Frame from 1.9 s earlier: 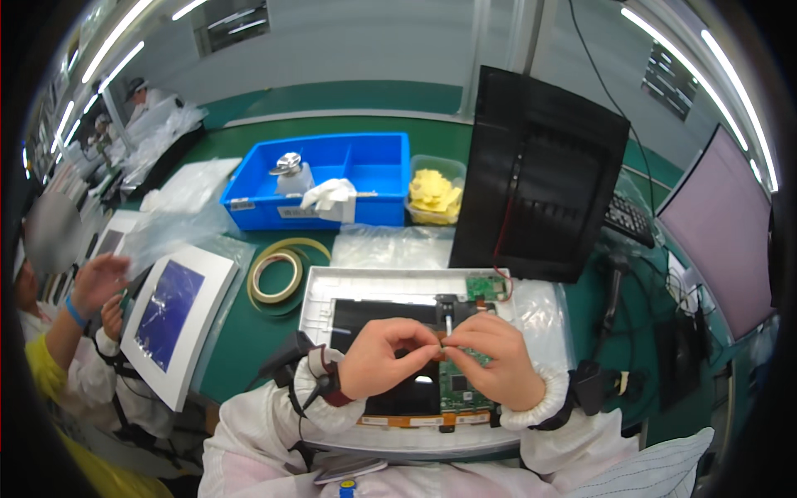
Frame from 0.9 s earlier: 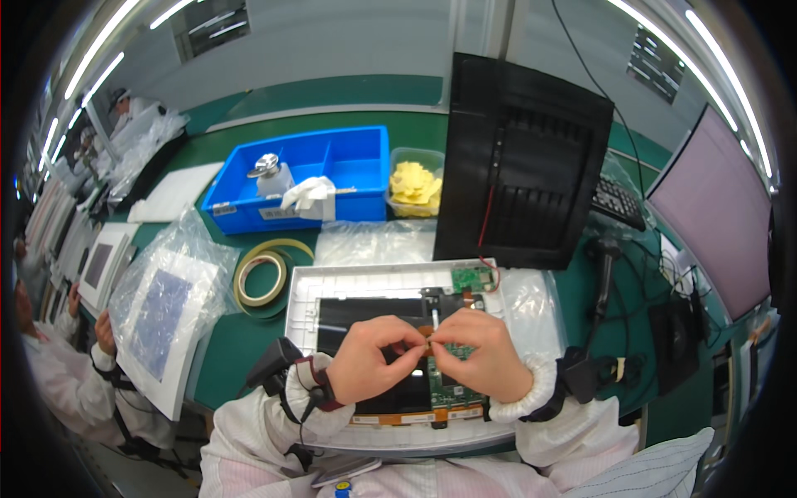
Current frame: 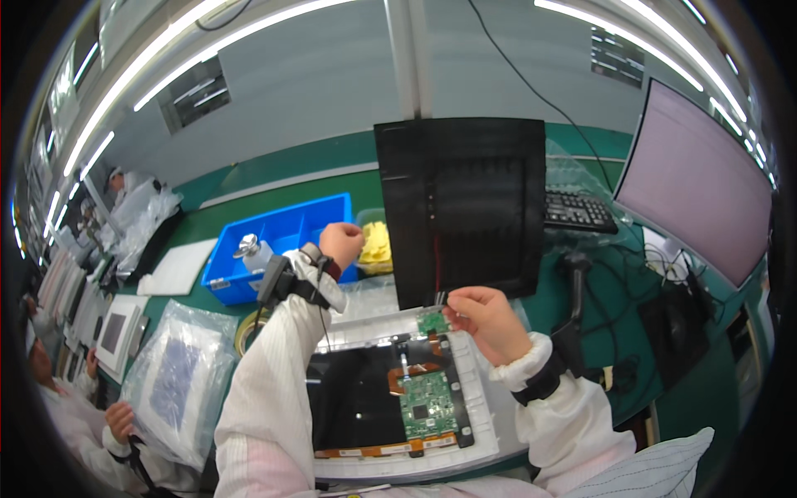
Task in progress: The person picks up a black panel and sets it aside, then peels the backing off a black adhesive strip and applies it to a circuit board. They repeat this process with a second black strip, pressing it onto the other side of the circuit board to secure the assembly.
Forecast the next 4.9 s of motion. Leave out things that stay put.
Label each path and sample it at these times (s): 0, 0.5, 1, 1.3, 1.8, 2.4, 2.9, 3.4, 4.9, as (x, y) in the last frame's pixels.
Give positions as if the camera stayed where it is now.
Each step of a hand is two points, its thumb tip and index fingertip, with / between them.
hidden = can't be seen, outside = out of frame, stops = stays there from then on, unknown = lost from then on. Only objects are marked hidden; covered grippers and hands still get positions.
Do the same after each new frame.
short black adhesive strip: (441, 299) (439, 302) (421, 315) (408, 319) (401, 337) (383, 361) (359, 381) (291, 404) (406, 362)
left hand: (363, 238)/(362, 237) (392, 259)/(391, 253) (412, 325)/(410, 322) (398, 323)/(395, 321) (393, 346)/(389, 340) (372, 370)/(368, 354) (342, 392)/(335, 386) (278, 409)/(272, 402) (395, 368)/(390, 362)
right hand: (452, 298)/(445, 299) (449, 302)/(444, 305) (433, 318)/(428, 322) (431, 318)/(426, 324) (407, 353)/(406, 350) (393, 379)/(393, 374) (393, 385)/(377, 377) (412, 359)/(408, 356) (413, 374)/(417, 368)

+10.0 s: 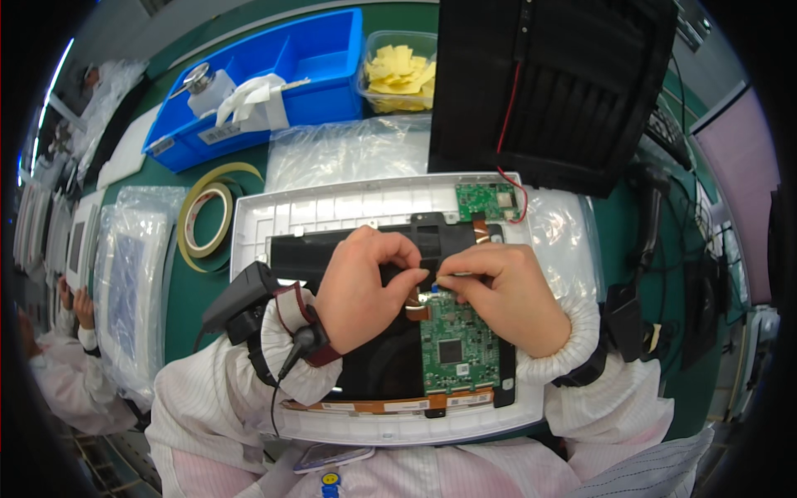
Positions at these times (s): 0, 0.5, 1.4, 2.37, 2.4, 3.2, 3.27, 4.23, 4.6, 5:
right hand: (446, 283)/(443, 274) (446, 282)/(442, 273) (447, 283)/(443, 273) (446, 266)/(454, 263) (446, 261)/(454, 255) (437, 264)/(431, 258) (438, 263)/(430, 259) (440, 264)/(434, 258) (447, 249)/(442, 243) (446, 234)/(445, 232)

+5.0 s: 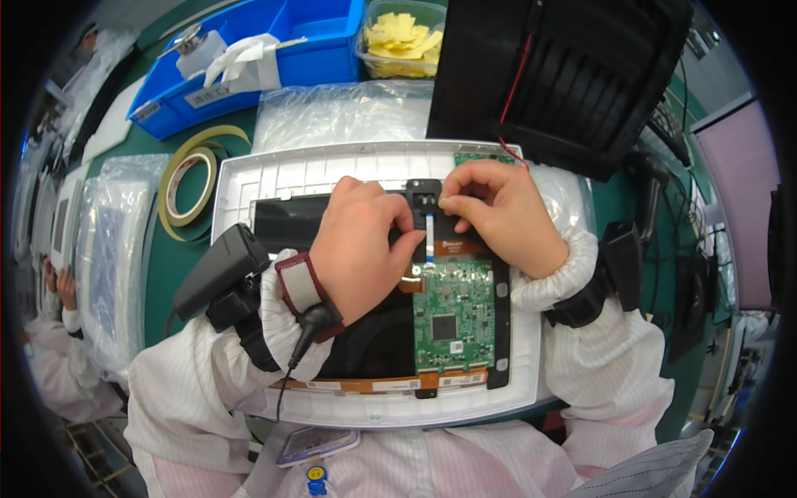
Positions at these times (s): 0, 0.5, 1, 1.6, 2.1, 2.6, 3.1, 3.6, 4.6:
left hand: (407, 239)/(398, 235) (391, 206)/(385, 192) (369, 248)/(412, 231) (369, 256)/(408, 257) (382, 255)/(423, 262) (373, 256)/(406, 247) (378, 221)/(402, 198) (433, 298)/(428, 287) (395, 264)/(395, 249)
right hand: (443, 203)/(441, 200) (442, 203)/(442, 201) (442, 209)/(445, 207) (442, 214)/(443, 209) (445, 214)/(448, 209) (448, 217)/(449, 212) (460, 211)/(460, 209) (471, 289)/(461, 282) (458, 287)/(467, 279)

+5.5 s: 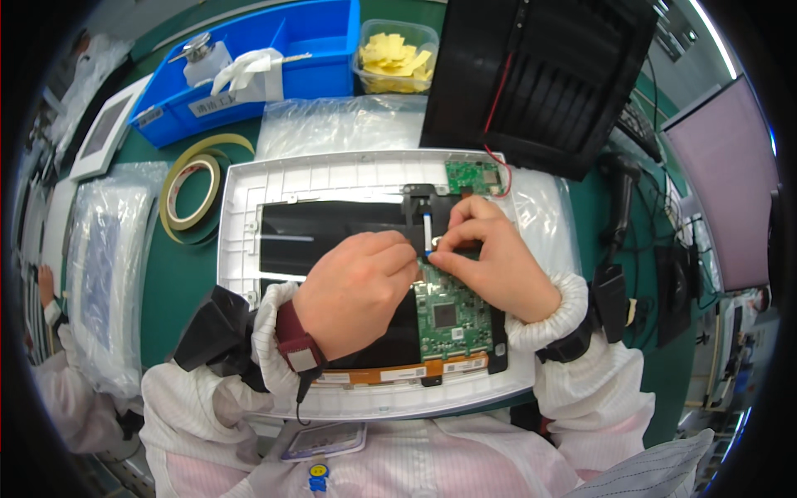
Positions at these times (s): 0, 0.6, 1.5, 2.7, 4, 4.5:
long black tape strip with yellow backing: (172, 166) (172, 166) (172, 166) (305, 144) (261, 277) (266, 278)
left hand: (388, 288)/(412, 271) (389, 287)/(415, 266) (397, 294)/(423, 263) (300, 171)/(291, 164) (409, 266)/(410, 258) (414, 276)/(417, 271)
right hand: (433, 264)/(444, 261) (433, 263)/(445, 261) (460, 285)/(444, 256) (488, 258)/(481, 241) (451, 249)/(448, 242) (440, 274)/(441, 260)

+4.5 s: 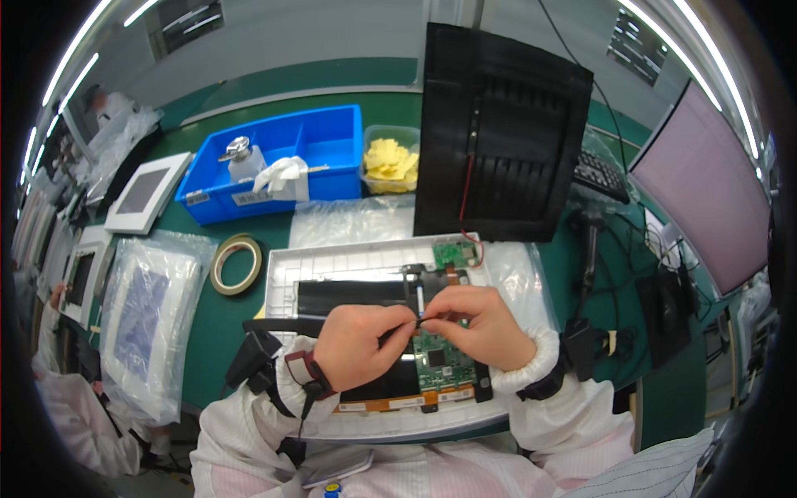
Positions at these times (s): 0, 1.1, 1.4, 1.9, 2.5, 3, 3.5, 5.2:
long black tape strip with yellow backing: (309, 326) (310, 325) (310, 325) (243, 264) (225, 252) stops
small black adhesive piece: hidden hidden (419, 332) (418, 329) (409, 348) (409, 348) (407, 344) (414, 332)
left hand: (408, 328)/(410, 325) (410, 340)/(412, 337) (412, 340)/(411, 341) (331, 244)/(327, 238) (398, 354)/(401, 346) (400, 357)/(401, 348) (398, 351)/(398, 343) (395, 342)/(399, 334)
right hand: (427, 326)/(427, 317) (423, 341)/(426, 331) (425, 340)/(427, 336) (427, 332)/(420, 329) (420, 351)/(414, 344) unknown

